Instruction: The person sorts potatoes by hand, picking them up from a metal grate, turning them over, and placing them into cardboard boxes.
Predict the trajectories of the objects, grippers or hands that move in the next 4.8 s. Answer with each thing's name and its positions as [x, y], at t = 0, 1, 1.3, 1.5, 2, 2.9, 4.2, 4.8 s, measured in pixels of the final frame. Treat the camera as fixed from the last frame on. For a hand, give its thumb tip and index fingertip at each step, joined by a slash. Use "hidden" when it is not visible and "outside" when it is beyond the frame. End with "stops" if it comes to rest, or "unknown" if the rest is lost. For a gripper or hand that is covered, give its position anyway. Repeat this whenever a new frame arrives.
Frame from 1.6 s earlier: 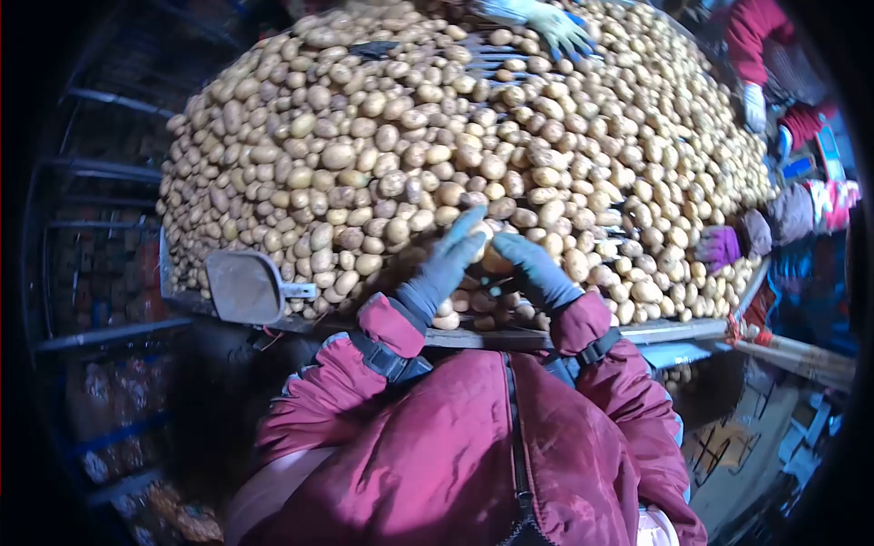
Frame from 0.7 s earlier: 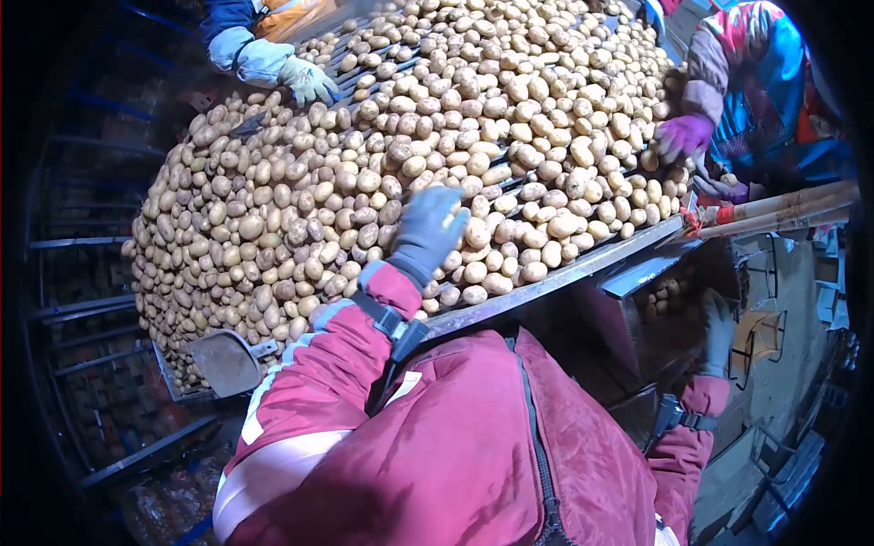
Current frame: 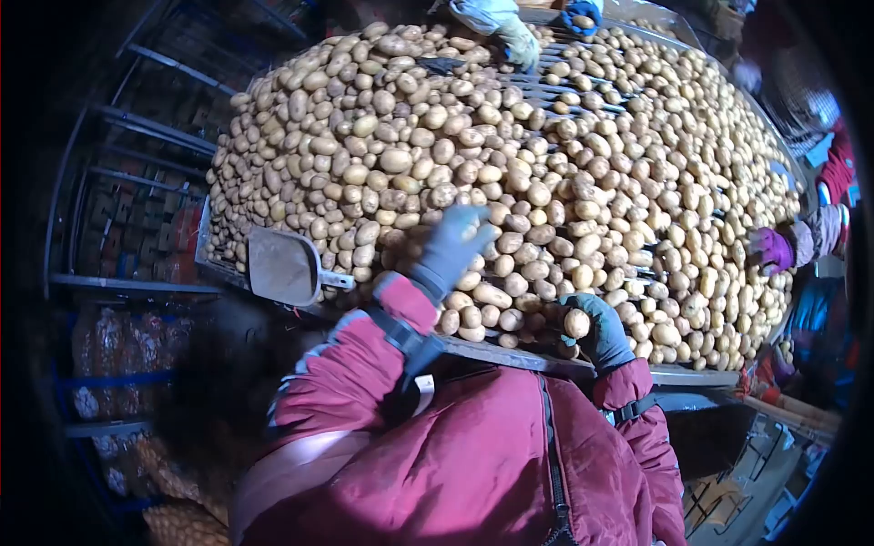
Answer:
round tan potato: [576, 324] [516, 299] [511, 290] [540, 307] [569, 317] [659, 433] hidden hidden
oval yellow potato: hidden [380, 182] [497, 257] [525, 275] [562, 282] [681, 409] hidden hidden
pale oval potato: hidden hidden hidden hidden [481, 142] [665, 398] hidden hidden
large oval potato: hidden [448, 209] [448, 209] [448, 209] [448, 209] [448, 209] [448, 209] [638, 221]
left hand: [494, 233]/[489, 218] [389, 183]/[372, 176] [494, 244]/[489, 238] [461, 145]/[453, 126] [487, 153]/[495, 138] [643, 386]/[651, 363] [496, 184]/[485, 158] [635, 211]/[625, 177]
right hand: [571, 313]/[565, 302] [508, 272]/[498, 268] [509, 243]/[489, 247] [535, 259]/[515, 265] [587, 267]/[552, 267] [699, 402]/[679, 382] [515, 285]/[510, 255] [605, 255]/[600, 245]

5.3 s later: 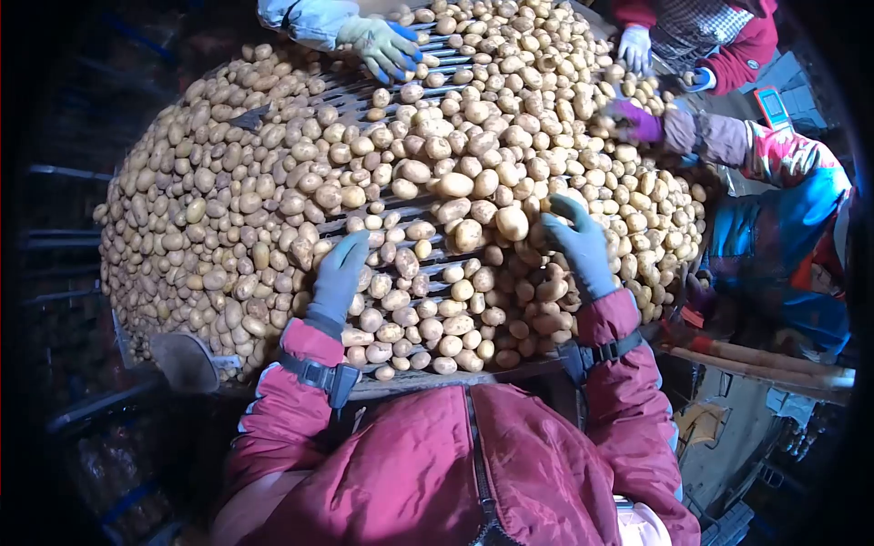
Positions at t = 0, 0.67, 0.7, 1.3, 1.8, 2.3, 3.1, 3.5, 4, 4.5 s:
large oval potato: [512, 222] [542, 258] [543, 264] [616, 429] hidden hidden hidden hidden hidden hidden
small round potato: hidden hidden hidden hidden hidden hidden [459, 287] [459, 325] [443, 357] [517, 395]
oblong yellow potato: hidden hidden hidden hidden hidden hidden [338, 224] [335, 230] [414, 330] [540, 377]
left hand: [362, 248]/[367, 236] [300, 239]/[283, 222] [308, 238]/[289, 220] [393, 263]/[382, 219] [406, 263]/[391, 235] [329, 286]/[307, 267] [449, 279]/[440, 247] [349, 235]/[334, 222] [396, 330]/[409, 297] [364, 278]/[359, 251]
right hand: [547, 217]/[550, 202] [563, 241]/[531, 237] [568, 246]/[531, 244] [631, 423]/[627, 417] [596, 387]/[591, 372] [395, 356]/[390, 344] [480, 270]/[452, 283] [453, 309]/[442, 313] [424, 339]/[417, 306] [524, 375]/[532, 349]

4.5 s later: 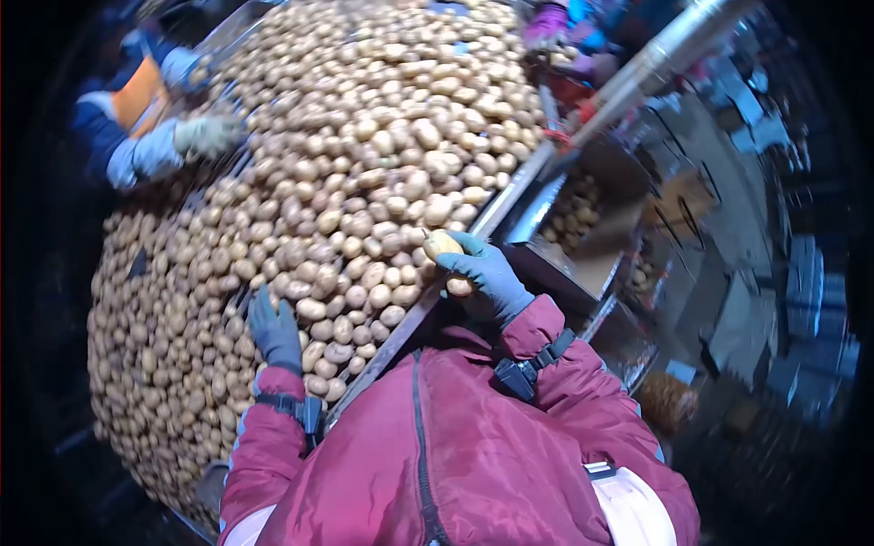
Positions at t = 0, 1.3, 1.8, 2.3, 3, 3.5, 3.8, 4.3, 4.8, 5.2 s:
small round potato: [459, 285] [662, 267] [515, 233] [364, 306] [388, 251] [387, 252] [388, 255] [410, 291] [564, 284] [633, 362]
oval tan potato: hidden hidden hidden hidden hidden hidden hidden [346, 268] [547, 265] [624, 340]
left hand: [283, 305]/[263, 287] [279, 303]/[264, 284] [284, 306]/[267, 286] [284, 283]/[266, 270] [212, 267]/[186, 271] [283, 284]/[276, 268] [334, 265]/[320, 254] [356, 276]/[332, 268] [372, 285]/[365, 259] [370, 285]/[365, 255]
right hand: [443, 262]/[437, 240] [673, 244]/[662, 247] [526, 220]/[502, 226] [354, 296]/[350, 303] [364, 246]/[355, 249] [377, 255]/[362, 255] [377, 262]/[357, 255] [381, 258]/[372, 279] [559, 249]/[539, 254] [641, 333]/[634, 336]

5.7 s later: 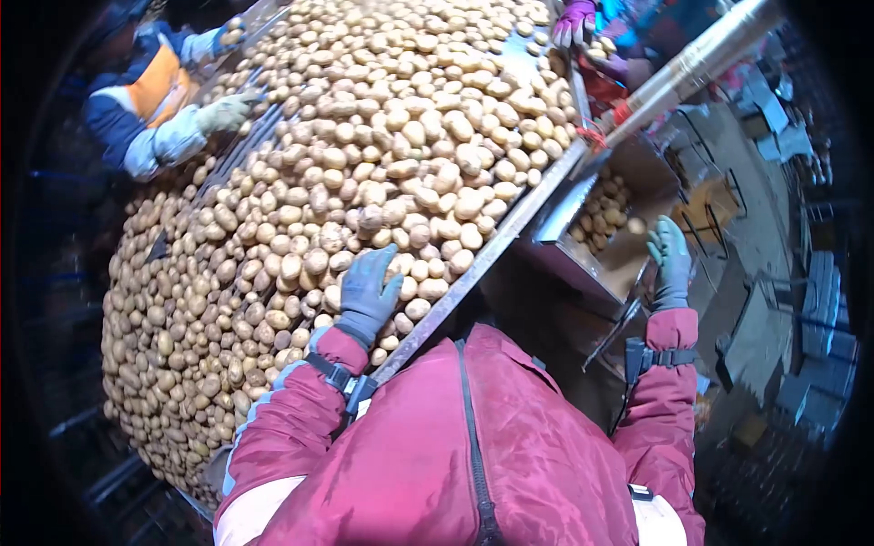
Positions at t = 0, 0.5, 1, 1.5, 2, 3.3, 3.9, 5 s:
large tan potato: hidden [459, 157] [475, 174] hidden hidden hidden hidden hidden
oblong mottled potato: hidden [355, 255] [348, 234] [368, 198] hidden hidden hidden hidden
long knobbly potato: hidden hidden hidden hidden hidden hidden [441, 196] [643, 332]
left hand: [396, 282]/[392, 254] [356, 256]/[352, 239] [340, 229]/[349, 217] [365, 203]/[374, 191] [388, 250]/[380, 228] [338, 253]/[333, 241] [379, 251]/[363, 231] [342, 234]/[322, 219]
right hand: [664, 231]/[662, 220] [451, 167]/[456, 137] [480, 151]/[460, 167] [546, 156]/[530, 163] [444, 164]/[435, 161] [400, 155]/[407, 151] [405, 161]/[391, 186] [649, 304]/[645, 305]

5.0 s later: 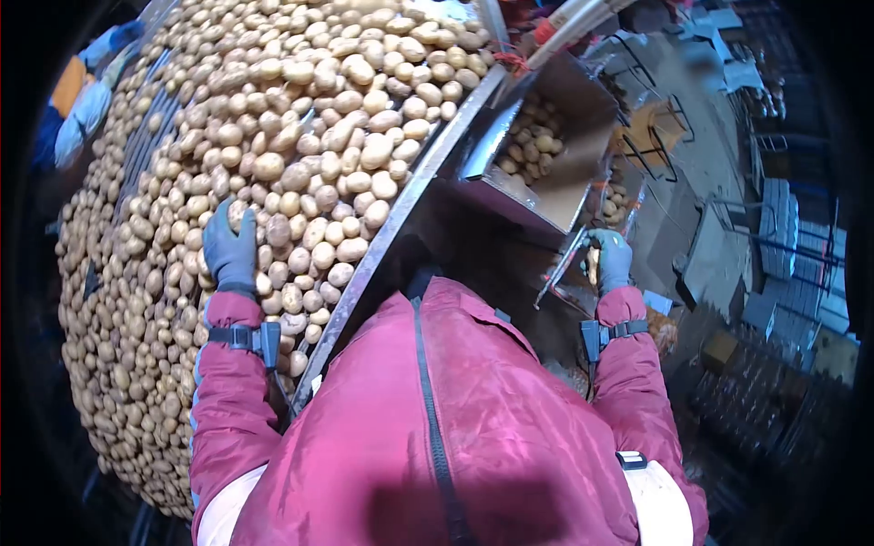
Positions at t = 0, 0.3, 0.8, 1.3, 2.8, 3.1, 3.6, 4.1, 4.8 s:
long knobbly potato: [594, 262] [602, 285] hidden hidden hidden hidden hidden hidden hidden
round tan potato: hidden hidden hidden hidden [182, 218] [275, 208] [291, 216] [280, 224] [272, 269]
large oblong potato: hidden hidden hidden [135, 229] [135, 229] [135, 229] [135, 229] [141, 206] [209, 271]
left hand: [250, 213]/[229, 201] [249, 215]/[229, 204] [260, 245]/[242, 233] [250, 259]/[231, 244] [164, 224]/[165, 213] [227, 270]/[219, 262] [171, 303]/[158, 305] [158, 207]/[145, 205] [202, 256]/[194, 237]
right hand: [597, 232]/[593, 234] [621, 258]/[621, 260] [429, 135]/[417, 139] [234, 209]/[234, 201] [230, 189]/[232, 208] [258, 209]/[254, 219] [258, 208]/[263, 222] [261, 214]/[258, 222] [242, 256]/[243, 262]

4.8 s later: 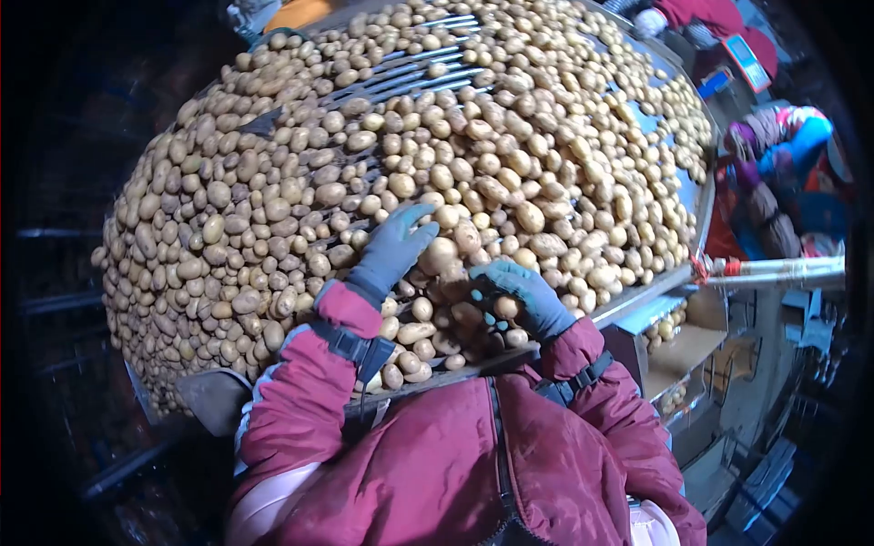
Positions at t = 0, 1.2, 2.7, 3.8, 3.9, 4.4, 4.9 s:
round tan potato: [507, 307] [666, 384] hidden hidden hidden hidden hidden
pale yellow potato: hidden hidden [300, 203] [466, 271] [505, 276] hidden hidden
left hand: [437, 235]/[435, 212] [588, 309]/[586, 300] [309, 213]/[300, 199] [463, 285]/[464, 255] [495, 302]/[494, 278] [391, 296]/[395, 281] [364, 321]/[347, 308]
right hand: [492, 278]/[478, 278] [685, 365]/[672, 356] [463, 297]/[447, 296] [479, 266]/[450, 278] [501, 273]/[472, 287] [695, 333]/[689, 321] [507, 316]/[490, 307]

